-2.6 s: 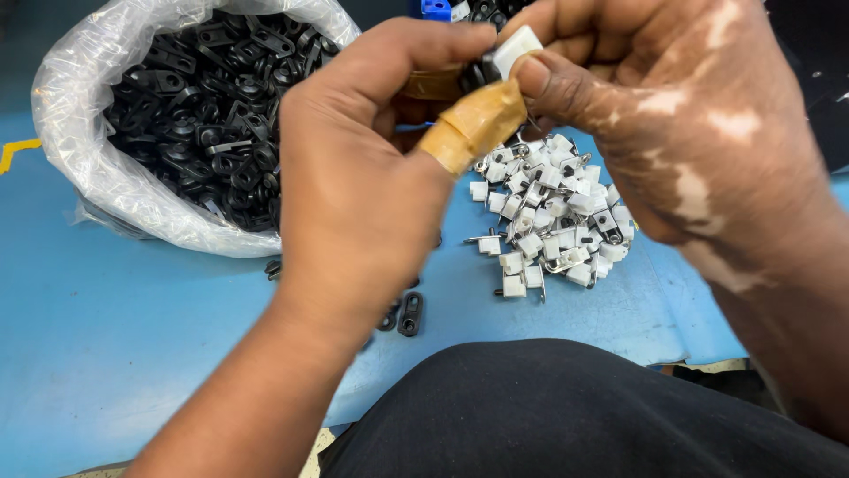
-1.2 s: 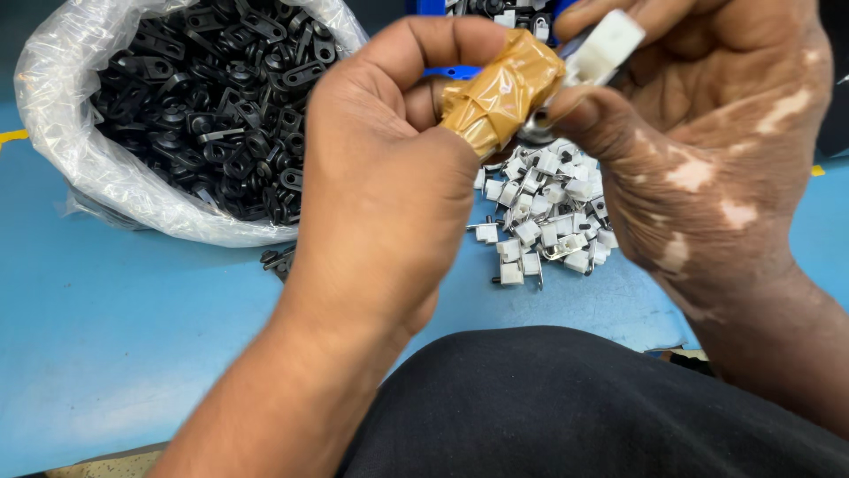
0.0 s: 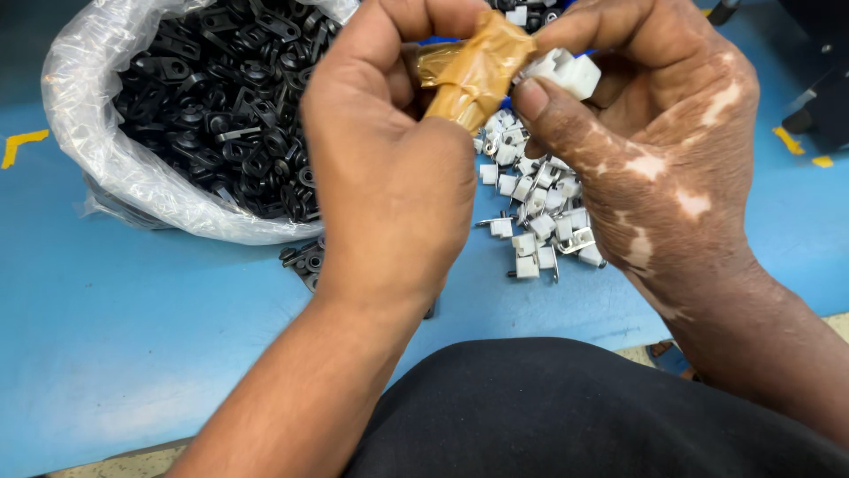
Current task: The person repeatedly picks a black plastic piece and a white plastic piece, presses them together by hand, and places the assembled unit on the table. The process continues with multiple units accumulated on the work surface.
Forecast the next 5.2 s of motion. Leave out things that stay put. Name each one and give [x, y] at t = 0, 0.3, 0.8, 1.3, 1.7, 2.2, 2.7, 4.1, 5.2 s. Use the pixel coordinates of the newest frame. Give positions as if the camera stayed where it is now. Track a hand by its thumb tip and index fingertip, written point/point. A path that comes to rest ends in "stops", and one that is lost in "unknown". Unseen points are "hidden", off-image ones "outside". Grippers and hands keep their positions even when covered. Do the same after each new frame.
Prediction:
black oval plastic piece: [523, 74] [543, 67] [579, 54] [565, 39] [546, 61] hidden hidden hidden hidden
white plastic piece with metal plate: [568, 74] [560, 103] [589, 103] [545, 104] [550, 98] hidden hidden hidden hidden
black oval plastic piece: hidden hidden hidden hidden hidden hidden [313, 285] [487, 168] [473, 58]
white plastic piece with metal plate: [500, 227] [500, 227] [500, 227] [500, 227] [500, 227] [500, 227] [490, 210] [506, 123] [517, 54]
left hand: [467, 92]/[471, 23] [528, 62]/outside [532, 74]/outside [497, 65]/[484, 3] [475, 89]/[493, 9] [283, 277]/[293, 238] [318, 317]/[306, 289] [440, 143]/[464, 140] [466, 115]/[470, 31]
right hand: [526, 94]/[557, 63] [530, 131]/[586, 66] [552, 146]/[630, 55] [521, 149]/[619, 5] [525, 147]/[623, 19] [551, 75]/[574, 25] [484, 225]/[486, 205] [516, 153]/[526, 96] [522, 94]/[525, 54]

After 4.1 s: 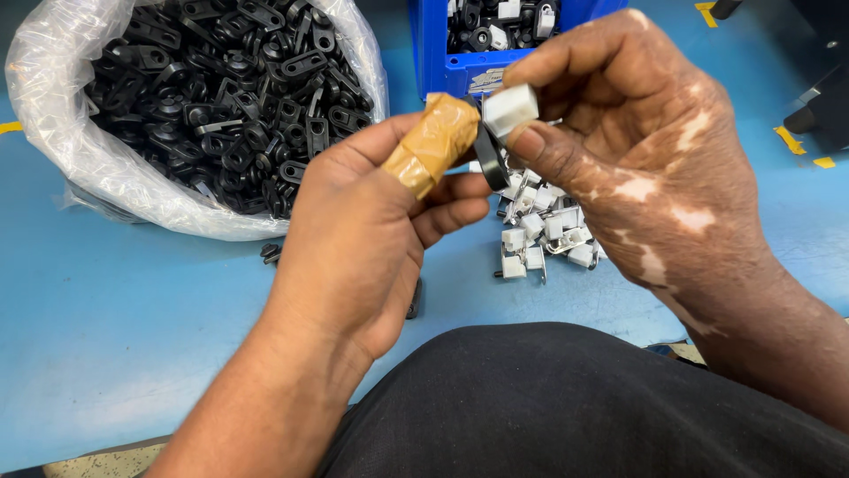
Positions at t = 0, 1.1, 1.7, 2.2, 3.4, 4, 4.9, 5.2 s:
black oval plastic piece: [490, 157] [477, 44] [504, 95] [502, 131] hidden hidden [513, 66] [507, 87]
white plastic piece with metal plate: [509, 109] [521, 38] [533, 79] [539, 82] [611, 62] [615, 53] [554, 68] [538, 87]
left hand: [442, 131]/[466, 128] [469, 102]/[473, 16] [459, 119]/[464, 63] [486, 90]/[500, 33] [496, 68]/[491, 40] [478, 73]/[492, 23] [449, 30]/[464, 55] [468, 66]/[488, 20]
right hand: [519, 141]/[530, 83] [526, 80]/[530, 40] [533, 94]/[549, 44] [556, 101]/[574, 62] [598, 75]/[599, 54] [571, 75]/[594, 33] [519, 131]/[562, 72] [508, 130]/[573, 55]

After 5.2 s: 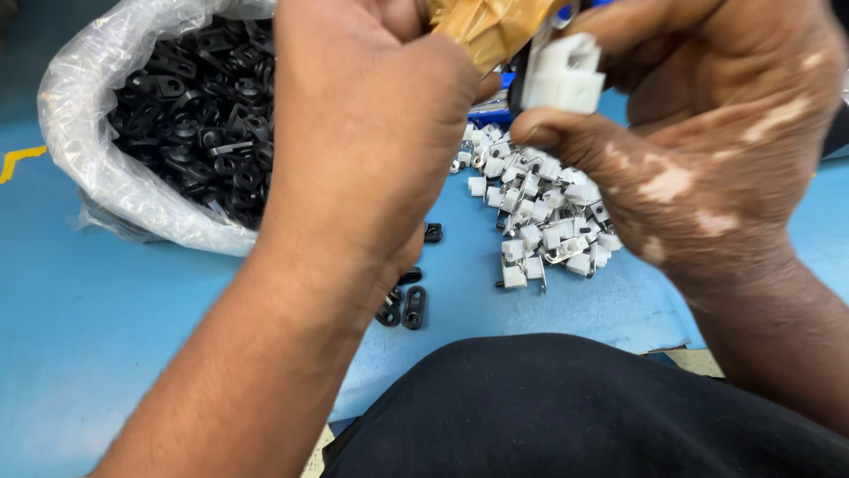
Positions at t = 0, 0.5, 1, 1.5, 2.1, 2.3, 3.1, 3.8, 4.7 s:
black oval plastic piece: [520, 77] [544, 23] [541, 42] [539, 59] hidden hidden hidden hidden hidden
white plastic piece with metal plate: [562, 74] [594, 20] [591, 26] [593, 22] hidden hidden hidden hidden hidden
black oval plastic piece: hidden hidden hidden hidden hidden hidden [458, 167] [451, 172] [533, 173]
white plastic piece with metal plate: hidden hidden hidden hidden hidden hidden [512, 198] [476, 130] [537, 129]
left hand: [478, 56]/[500, 4] outside [513, 7]/outside [486, 77]/outside [431, 205]/[434, 186] [416, 205]/[409, 190] [429, 171]/[450, 140] [415, 155]/[439, 147] [489, 165]/[510, 125]
right hand: [521, 123]/[592, 42] [540, 83]/[591, 5] [554, 94]/[608, 9] [573, 74]/[634, 23] [577, 51]/outside [539, 164]/[538, 148] [515, 208]/[526, 186] [484, 156]/[478, 116] [538, 151]/[532, 119]

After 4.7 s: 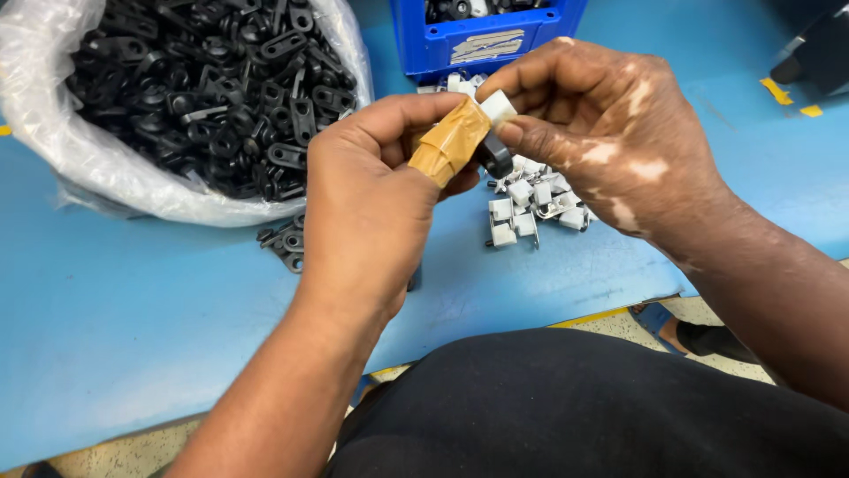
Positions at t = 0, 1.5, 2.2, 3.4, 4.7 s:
black oval plastic piece: [495, 154] [516, 108] [512, 81] [557, 86] hidden
white plastic piece with metal plate: [496, 109] [576, 76] [568, 84] [542, 142] hidden
left hand: [451, 149]/[468, 106] [475, 80]/[488, 80] [476, 101]/[477, 65] [518, 122]/[511, 72] [376, 181]/[392, 162]
right hand: [498, 131]/[490, 99] [532, 94]/[567, 57] [538, 105]/[552, 79] [507, 192]/[577, 108] [476, 152]/[473, 129]

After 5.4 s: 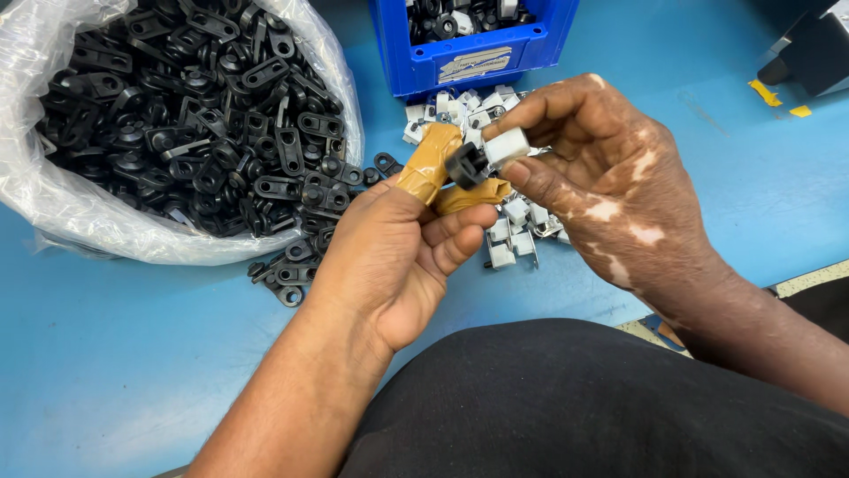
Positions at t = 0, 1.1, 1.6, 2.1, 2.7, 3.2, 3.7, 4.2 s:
black oval plastic piece: [466, 166] [479, 184] [497, 124] [488, 124] [477, 124] [519, 134] [515, 144] hidden
white plastic piece with metal plate: [505, 147] [510, 120] [560, 88] [590, 122] [500, 156] [500, 183] [524, 167] hidden
left hand: [428, 173]/[459, 169] [480, 129]/[458, 87] [461, 131]/[448, 58] [482, 124]/[468, 88] [446, 149]/[441, 80] [479, 151]/[461, 112] [463, 152]/[472, 138] [389, 194]/[387, 178]
right hand: [509, 171]/[512, 126] [500, 161]/[531, 99] [526, 98]/[586, 51] [485, 102]/[507, 48] [483, 185]/[511, 121] [464, 233]/[544, 108] [490, 209]/[559, 94] [485, 79]/outside

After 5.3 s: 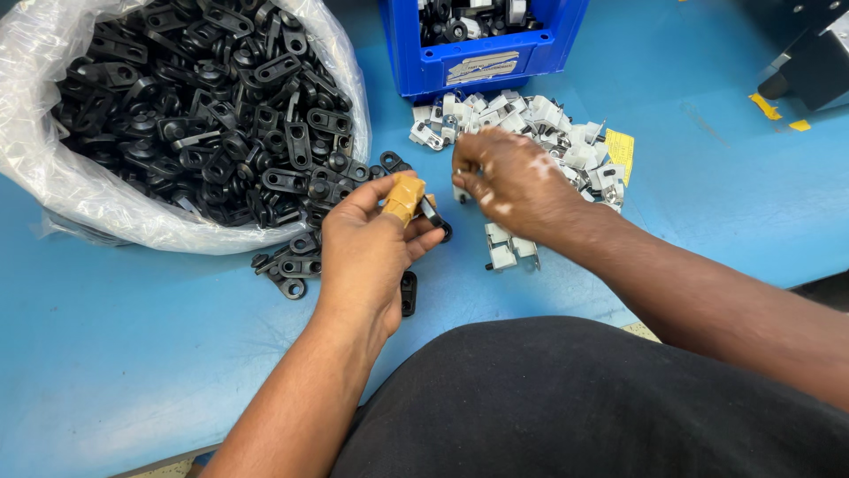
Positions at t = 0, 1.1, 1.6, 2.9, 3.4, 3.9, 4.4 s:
black oval plastic piece: [432, 216] [466, 156] [480, 140] hidden [484, 126] [472, 154] [465, 166]
white plastic piece with metal plate: [463, 191] [498, 152] [503, 128] [522, 131] [516, 108] [494, 141] [488, 144]
left hand: [403, 216]/[415, 174] [442, 172]/[466, 167] [470, 175]/[484, 116] [471, 105]/[471, 51] [467, 121]/[484, 70] [446, 152]/[468, 105] [445, 157]/[461, 112]
right hand: [459, 186]/[461, 183] [504, 169]/[497, 135] [503, 145]/[500, 126] [512, 168]/[537, 102] [524, 151]/[542, 80] [498, 176]/[508, 115] [495, 185]/[505, 125]

